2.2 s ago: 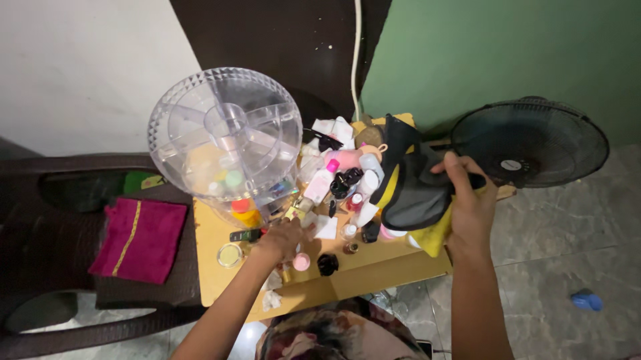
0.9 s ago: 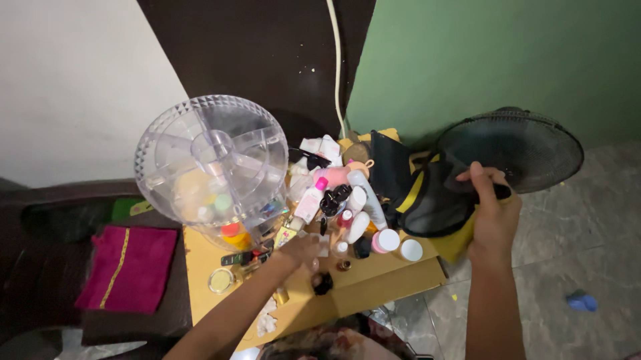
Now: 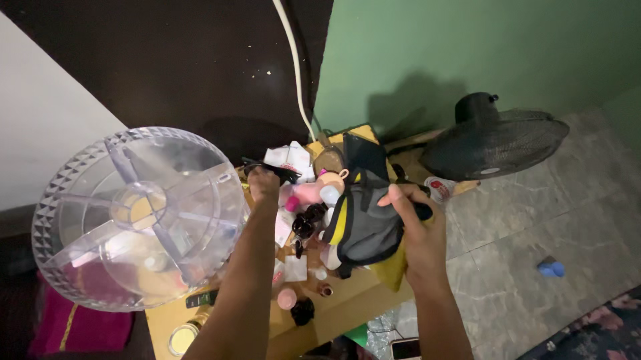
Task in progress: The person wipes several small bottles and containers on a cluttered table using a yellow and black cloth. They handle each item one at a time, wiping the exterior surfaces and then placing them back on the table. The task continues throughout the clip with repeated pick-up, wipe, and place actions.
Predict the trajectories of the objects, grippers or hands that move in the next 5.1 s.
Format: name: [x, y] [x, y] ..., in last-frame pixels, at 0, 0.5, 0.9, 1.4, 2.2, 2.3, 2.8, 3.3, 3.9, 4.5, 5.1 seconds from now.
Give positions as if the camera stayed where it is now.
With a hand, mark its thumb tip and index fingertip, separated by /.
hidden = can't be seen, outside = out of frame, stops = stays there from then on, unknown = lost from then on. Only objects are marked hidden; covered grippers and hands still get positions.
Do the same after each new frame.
yellow and black cloth: [369, 225] [362, 234] [395, 248] [302, 282] [348, 301] [375, 302] [307, 306] [264, 311] [316, 303] [319, 321] [317, 301]
yellow spray bottle with white nozzle: [245, 186] [251, 188] [253, 208] [260, 276] outside outside [281, 345] [274, 320] [266, 294] [232, 335] [222, 328]
left hand: [271, 180]/[268, 177] [279, 181]/[274, 176] [307, 190]/[300, 178] [237, 248]/[281, 232] [334, 327]/[328, 297] [321, 326]/[338, 295] [303, 327]/[297, 296] [251, 309]/[267, 262] [246, 286]/[280, 279] [235, 323]/[275, 296] [206, 312]/[274, 301]
right hand: [395, 190]/[386, 206] [392, 195]/[383, 211] [455, 206]/[430, 220] [402, 279]/[370, 253] [394, 209]/[360, 233] [420, 203]/[377, 220] [281, 251]/[307, 258] [288, 316]/[304, 241] [368, 266]/[343, 192] [399, 291]/[362, 178] [387, 232]/[300, 214]

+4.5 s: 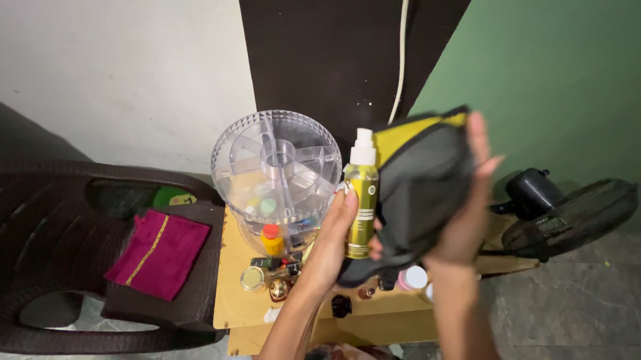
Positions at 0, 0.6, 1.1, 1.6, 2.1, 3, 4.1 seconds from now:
yellow and black cloth: [418, 190] [415, 187] [381, 244] [370, 271] [369, 297] [352, 201] [424, 183]
yellow spray bottle with white nozzle: [361, 197] [360, 189] [402, 180] [345, 190] [336, 212] [344, 194] [344, 218]
left hand: [356, 200]/[374, 204] [343, 188]/[377, 200] [381, 208]/[366, 181] [369, 173]/[365, 191] [354, 201]/[345, 215] [325, 159]/[352, 171] [334, 199]/[361, 206]
right hand: [472, 160]/[459, 122] [467, 149]/[419, 137] [411, 178]/[396, 178] [343, 231]/[355, 174] [352, 262]/[344, 222] [344, 214]/[355, 210] [476, 156]/[444, 143]

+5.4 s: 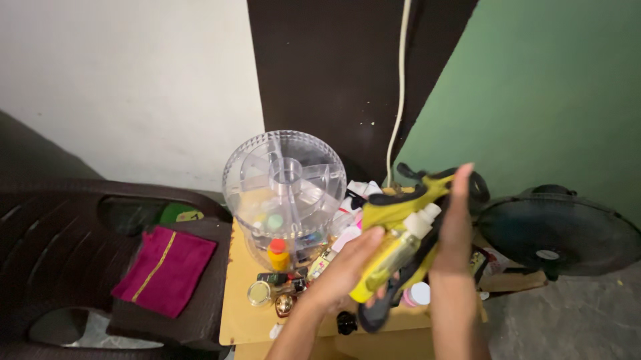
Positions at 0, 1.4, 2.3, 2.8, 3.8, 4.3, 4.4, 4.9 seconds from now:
yellow and black cloth: [416, 215] [424, 239] [369, 245] [335, 205] [372, 266] [364, 209] [363, 248] [388, 194]
yellow spray bottle with white nozzle: [395, 254] [253, 251] [174, 251] [330, 250] [341, 326] [352, 264] [359, 272] [372, 232]
left hand: [373, 232]/[390, 255] [260, 260]/[251, 244] [167, 255]/[183, 239] [349, 261]/[334, 244] [370, 259]/[380, 266] [369, 247]/[366, 262] [359, 236]/[377, 276] [387, 247]/[369, 238]
right hand: [466, 173]/[432, 167] [466, 185]/[460, 175] [402, 190]/[389, 183] [323, 203]/[331, 197] [420, 214]/[401, 222] [376, 184]/[369, 192] [386, 197]/[373, 205] [386, 169]/[384, 181]

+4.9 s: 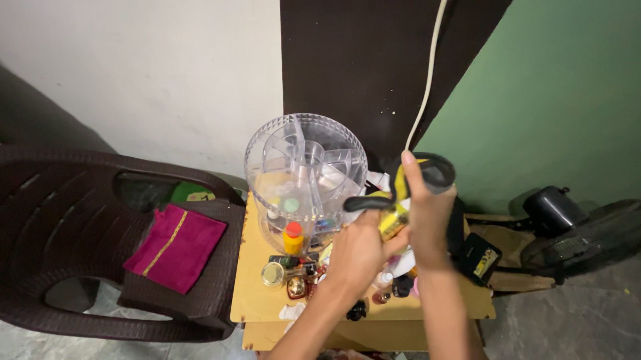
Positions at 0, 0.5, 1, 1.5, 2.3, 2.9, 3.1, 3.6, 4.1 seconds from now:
yellow and black cloth: [411, 185] [391, 230] [437, 213] [450, 224] [469, 229] [475, 252] [468, 250] [431, 234] [475, 234]
yellow spray bottle with white nozzle: [392, 222] [390, 243] [244, 222] [257, 235] [279, 228] stops
white lotion bottle with pink cap: [351, 224] [351, 224] [351, 224] [351, 224] [351, 224] [370, 210] [368, 209] [381, 187] [422, 203]
left hand: [406, 237]/[388, 228] [410, 252]/[401, 232] [267, 232]/[251, 217] [266, 238]/[252, 230] [363, 222]/[361, 220] [366, 209]/[364, 205] [365, 214]/[361, 204] [366, 193]/[362, 189] [380, 197]/[389, 199]
right hand: [411, 160]/[407, 172] [409, 180]/[409, 194] [472, 174]/[473, 165] [503, 178]/[499, 169] [516, 185]/[512, 180] [518, 213]/[518, 206] [507, 210]/[507, 204] [472, 188]/[467, 180] [562, 191]/[526, 172]

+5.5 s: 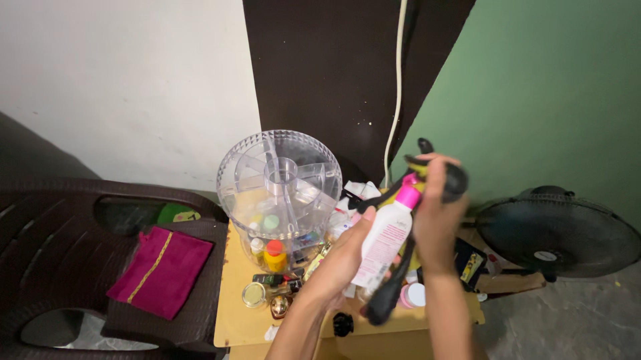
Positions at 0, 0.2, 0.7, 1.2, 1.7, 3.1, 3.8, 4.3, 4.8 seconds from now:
yellow and black cloth: [416, 215] [420, 204] [412, 221] [405, 251] [399, 271] [410, 243] [393, 207] [363, 216] [382, 216]
white lotion bottle with pink cap: [387, 237] [366, 227] [364, 245] [363, 258] [360, 266] [392, 254] [372, 245] [357, 227] [343, 212]
left hand: [366, 211]/[395, 223] [347, 203]/[390, 218] [354, 213]/[391, 236] [359, 238]/[383, 256] [351, 248]/[368, 258] [387, 228]/[401, 241] [364, 215]/[386, 227] [341, 213]/[376, 215] [322, 199]/[360, 200]
right hand: [438, 166]/[423, 164] [476, 174]/[443, 161] [423, 195]/[415, 188] [409, 223]/[395, 211] [422, 210]/[401, 206] [469, 169]/[434, 191] [415, 193]/[410, 190] [332, 232]/[348, 191] [394, 210]/[395, 167]

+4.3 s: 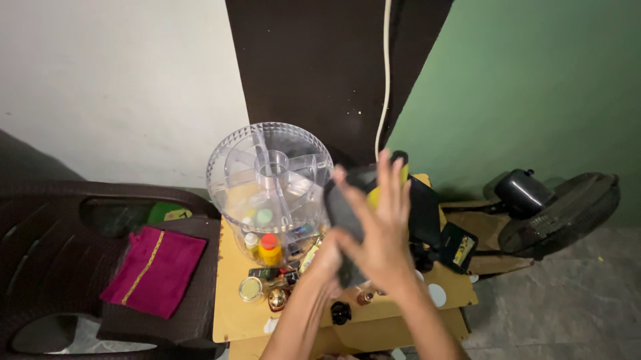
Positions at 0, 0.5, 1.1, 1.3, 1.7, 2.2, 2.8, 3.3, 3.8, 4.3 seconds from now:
yellow and black cloth: [361, 205] [381, 203] [407, 205] [393, 203] [426, 231] [374, 235] [392, 221] [413, 239] [393, 253] [368, 220]
white lotion bottle with pink cap: [355, 217] [340, 202] [367, 223] [342, 196] [404, 259] [365, 213] [355, 210] [389, 236] [375, 262] [375, 171]
left hand: [338, 203]/[372, 204] [318, 190]/[356, 189] [353, 188]/[379, 197] [331, 180]/[359, 185] [397, 225]/[409, 219] [357, 194]/[368, 178] [333, 188]/[364, 184] [390, 213]/[399, 202] [388, 220]/[401, 223] [364, 200]/[359, 176]
right hand: [331, 222]/[345, 180] [392, 196]/[392, 153] [455, 155]/[452, 150] [406, 192]/[451, 154] [467, 153]/[443, 157] [358, 199]/[382, 156] [415, 195]/[393, 165] [448, 157]/[423, 174] [402, 171]/[394, 189] [382, 192]/[397, 159]

